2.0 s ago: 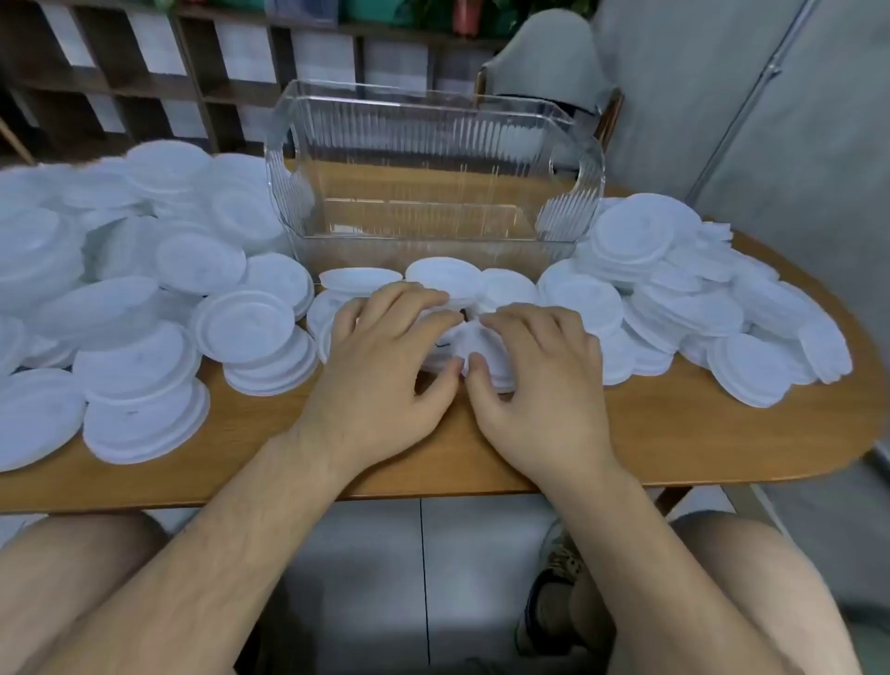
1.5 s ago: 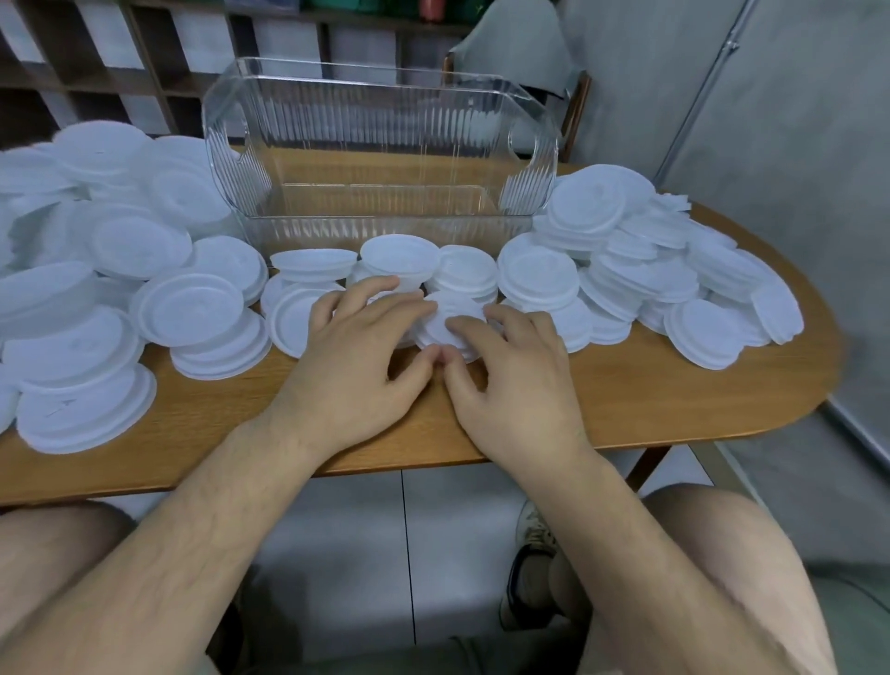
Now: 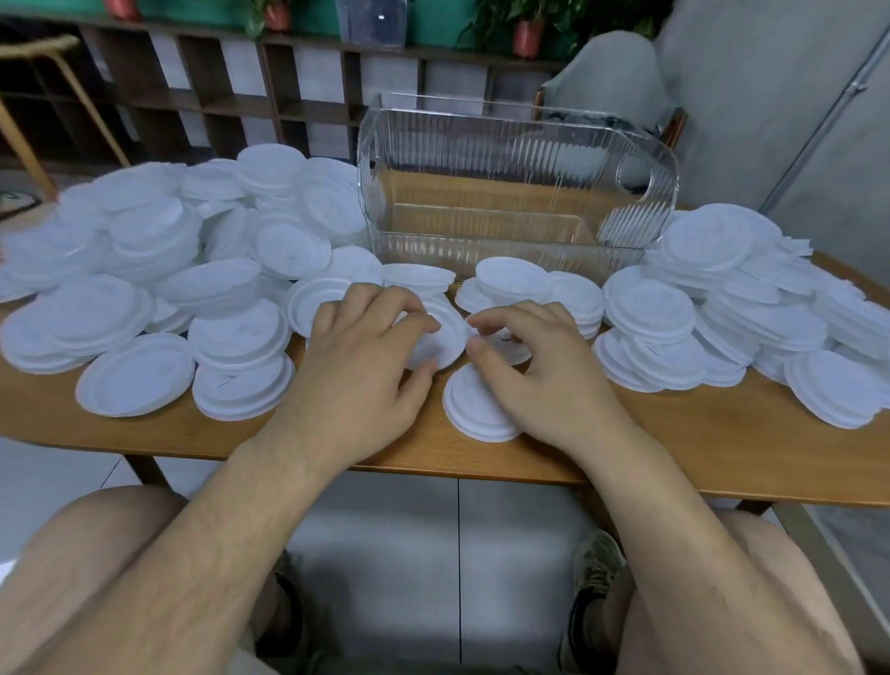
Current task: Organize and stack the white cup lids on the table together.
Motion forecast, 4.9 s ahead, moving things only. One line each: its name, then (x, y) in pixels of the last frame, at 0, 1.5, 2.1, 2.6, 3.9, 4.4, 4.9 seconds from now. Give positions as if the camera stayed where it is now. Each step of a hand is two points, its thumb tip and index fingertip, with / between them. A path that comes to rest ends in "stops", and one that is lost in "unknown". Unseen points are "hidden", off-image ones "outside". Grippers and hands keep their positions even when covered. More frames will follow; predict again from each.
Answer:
white cup lid stack: (481, 404) (490, 427) (497, 427) (500, 428) (495, 431) (498, 423) (498, 423)
white cup lid: (434, 334) (491, 384) (496, 394) (503, 397) hidden hidden hidden
white cup lid: (506, 345) (506, 345) (506, 345) (508, 333) (499, 389) stops
left hand: (432, 362)/(429, 332) (492, 420)/(492, 347) (489, 404)/(491, 348) (503, 341)/(488, 335) (486, 411)/(489, 356) (488, 327)/(489, 297) (489, 297)/(494, 292)
right hand: (474, 340)/(467, 323) (490, 426)/(503, 347) (516, 390)/(517, 342) (538, 333)/(526, 317) (514, 418)/(514, 363) (537, 323)/(532, 297) (532, 302)/(526, 292)

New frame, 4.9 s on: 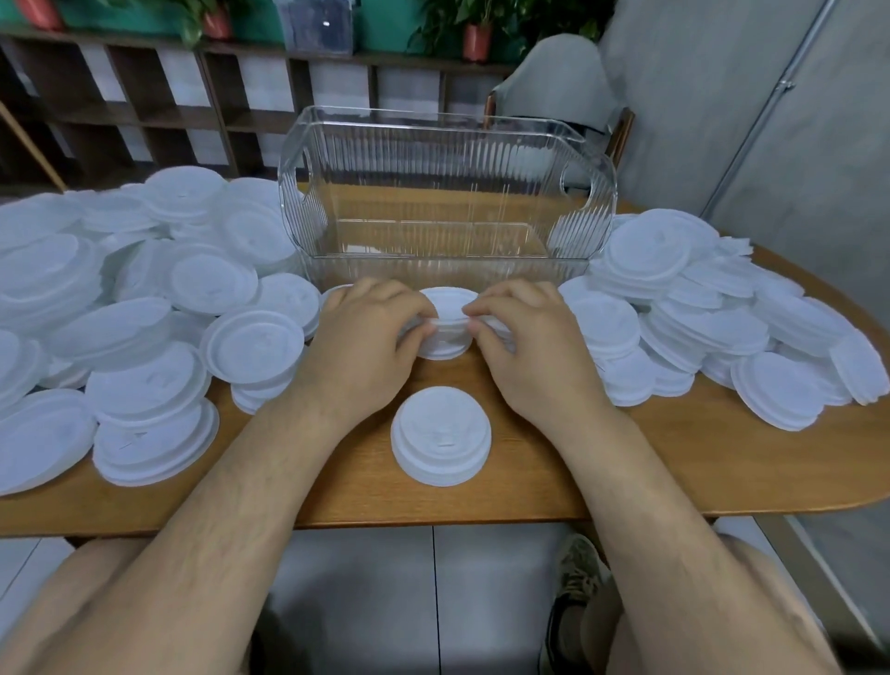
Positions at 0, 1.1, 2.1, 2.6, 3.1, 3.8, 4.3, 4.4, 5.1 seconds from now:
white cup lid stack: (441, 459) (441, 459) (446, 445) (447, 438) (447, 438) (447, 438) (446, 442) (445, 442) (439, 415)
white cup lid: (446, 306) (447, 409) (446, 410) (449, 400) (449, 400) hidden hidden hidden hidden
white cup lid: (444, 344) (444, 344) (444, 344) (437, 321) (449, 328) (452, 372) (444, 405) (443, 407) (429, 379)
left hand: (428, 322)/(434, 315) (462, 456)/(446, 359) (457, 467)/(442, 363) (450, 323)/(451, 363) (439, 313)/(464, 339) (432, 393)/(425, 355) (430, 429)/(421, 364) (430, 431)/(426, 368) (417, 394)/(410, 343)
right hand: (474, 324)/(468, 313) (491, 405)/(470, 370) (468, 414)/(456, 384) (469, 322)/(446, 343) (483, 323)/(458, 342) (477, 383)/(487, 346) (465, 423)/(466, 377) (464, 425)/(465, 376) (456, 390)/(453, 349)

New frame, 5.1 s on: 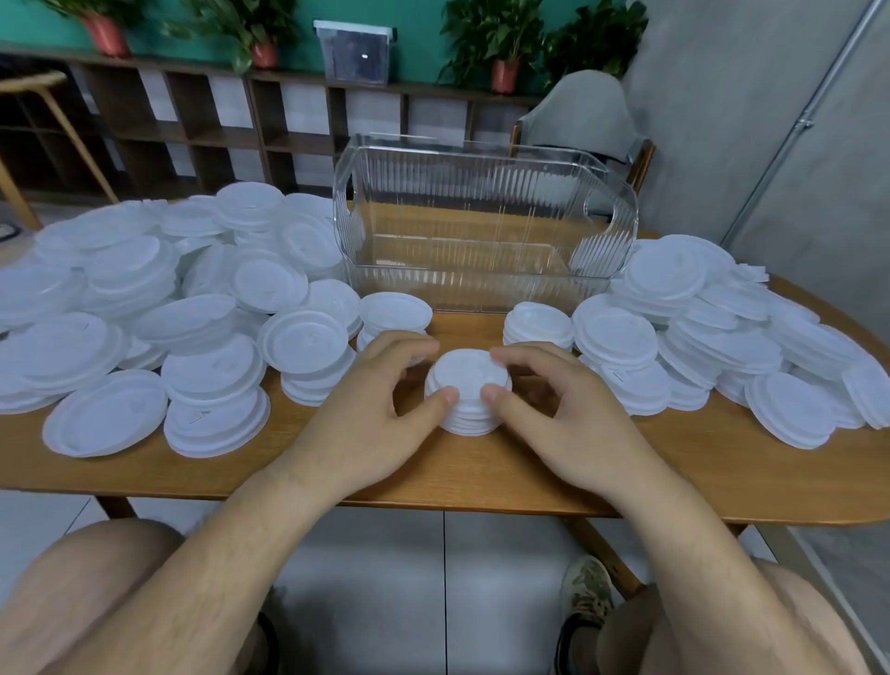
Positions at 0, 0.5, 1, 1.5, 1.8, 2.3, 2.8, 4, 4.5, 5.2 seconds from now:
white cup lid stack: (469, 413) (469, 407) (469, 407) (469, 407) (469, 407) (469, 410) (467, 404) (467, 404) (467, 404) (451, 383)
white cup lid: (395, 312) (396, 311) (455, 313) (485, 333) (481, 349) (473, 370) (468, 367) hidden hidden hidden
white cup lid: (373, 338) (373, 338) (373, 338) (373, 338) (373, 338) (373, 338) (373, 338) (441, 303) (470, 363) (451, 348)
left hand: (451, 391)/(445, 346) (375, 348)/(351, 321) (439, 334)/(424, 298) (478, 380)/(456, 301) (480, 378)/(462, 318) (469, 388)/(459, 342) (456, 364)/(440, 337) (429, 324)/(422, 278) (451, 375)/(450, 330) (431, 366)/(426, 323)
right hand: (488, 389)/(484, 353) (426, 326)/(424, 307) (486, 330)/(484, 310) (533, 327)/(527, 304) (511, 354)/(499, 334) (489, 392)/(486, 353) (484, 365)/(486, 327) (446, 335)/(458, 289) (478, 386)/(482, 348) (464, 370)/(469, 326)

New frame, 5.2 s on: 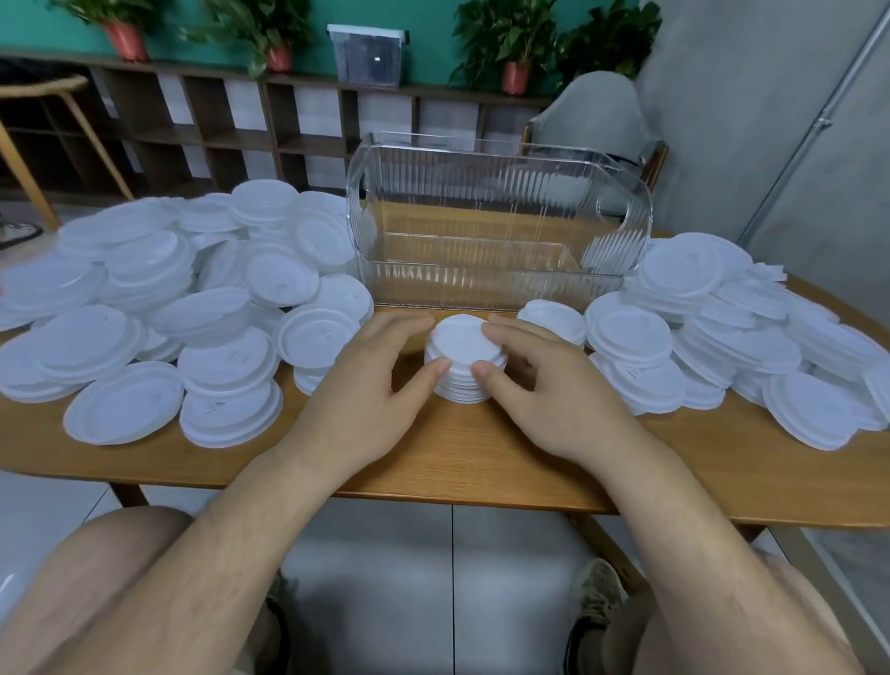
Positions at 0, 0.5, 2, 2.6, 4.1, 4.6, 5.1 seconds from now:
white cup lid stack: (463, 377) (466, 359) (466, 359) (468, 368) (428, 351) (452, 347) (452, 347)
white cup lid: (316, 338) (330, 339) (463, 316) (467, 326) hidden hidden hidden
white cup lid: (310, 381) (310, 381) (310, 381) (310, 381) (325, 358) (337, 354) (437, 291)
left hand: (443, 359)/(439, 318) (332, 360)/(299, 328) (468, 341)/(445, 284) (467, 342)/(446, 297) (355, 379)/(339, 353) (347, 379)/(316, 363) (437, 312)/(418, 267)
right hand: (476, 365)/(481, 321) (353, 358)/(347, 317) (502, 313)/(489, 298) (482, 343)/(489, 299) (447, 360)/(422, 336) (368, 376)/(367, 359) (467, 310)/(473, 284)

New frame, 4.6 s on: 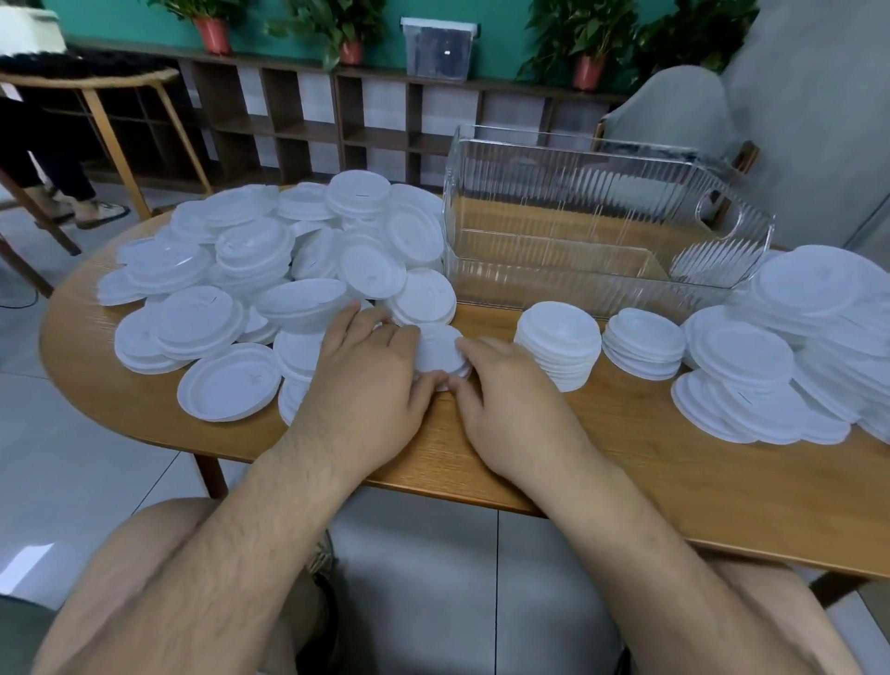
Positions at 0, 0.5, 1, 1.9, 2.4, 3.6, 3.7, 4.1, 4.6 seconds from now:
white cup lid: (438, 352) (557, 296) (584, 307) hidden hidden hidden hidden hidden hidden
white cup lid: (302, 299) (302, 299) (302, 299) (302, 299) (301, 298) (567, 298) (564, 303) (565, 316) (564, 314)
left hand: (437, 377)/(402, 358) (543, 316)/(522, 267) (563, 323)/(547, 279) (438, 326)/(427, 289) (309, 308)/(265, 287) (579, 333)/(556, 266) (578, 329)/(558, 268) (573, 335)/(547, 284) (567, 334)/(537, 283)
right hand: (457, 376)/(454, 357) (573, 316)/(579, 288) (589, 329)/(597, 301) (464, 326)/(460, 289) (332, 318)/(328, 284) (610, 307)/(601, 281) (603, 315)/(592, 296) (592, 322)/(585, 306) (585, 332)/(597, 292)

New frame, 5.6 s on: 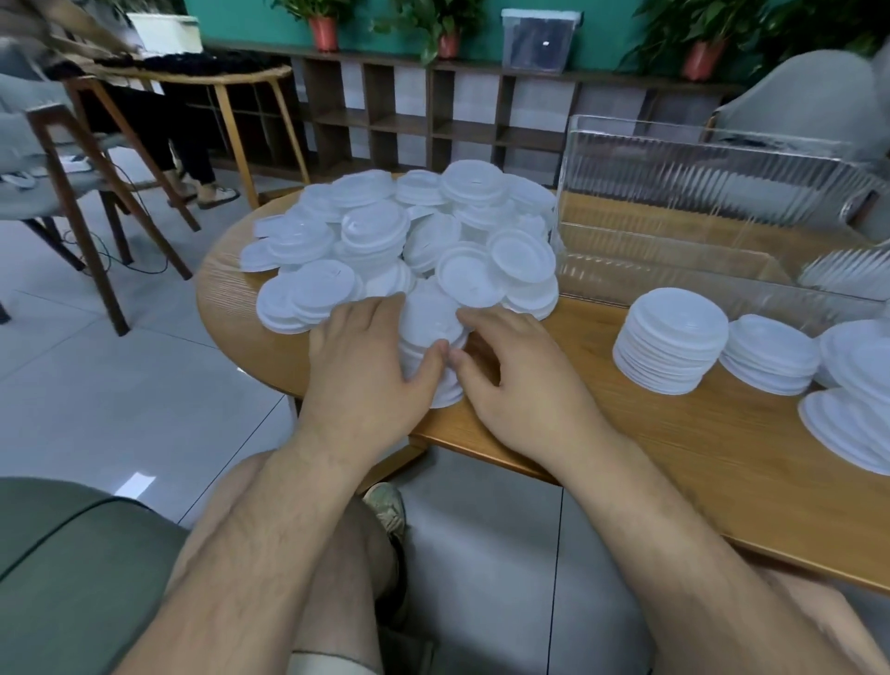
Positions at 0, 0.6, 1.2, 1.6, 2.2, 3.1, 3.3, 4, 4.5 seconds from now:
white cup lid: (431, 320) (532, 299) (706, 296) (692, 300) (688, 311) hidden hidden hidden hidden
white cup lid: (442, 385) (442, 385) (442, 385) (442, 385) (442, 385) (436, 374) (437, 374) (519, 308) (717, 285)
left hand: (444, 342)/(403, 297) (543, 325)/(503, 266) (716, 321)/(684, 273) (696, 317)/(663, 276) (693, 328)/(651, 281) (449, 395)/(420, 341) (445, 392)/(423, 345) (539, 329)/(507, 275) (731, 308)/(701, 262)
right hand: (455, 350)/(460, 310) (561, 327)/(573, 275) (735, 324)/(745, 288) (720, 323)/(724, 288) (717, 334)/(726, 296) (460, 392)/(457, 355) (464, 393)/(460, 363) (553, 331)/(548, 294) (742, 308)/(743, 279)

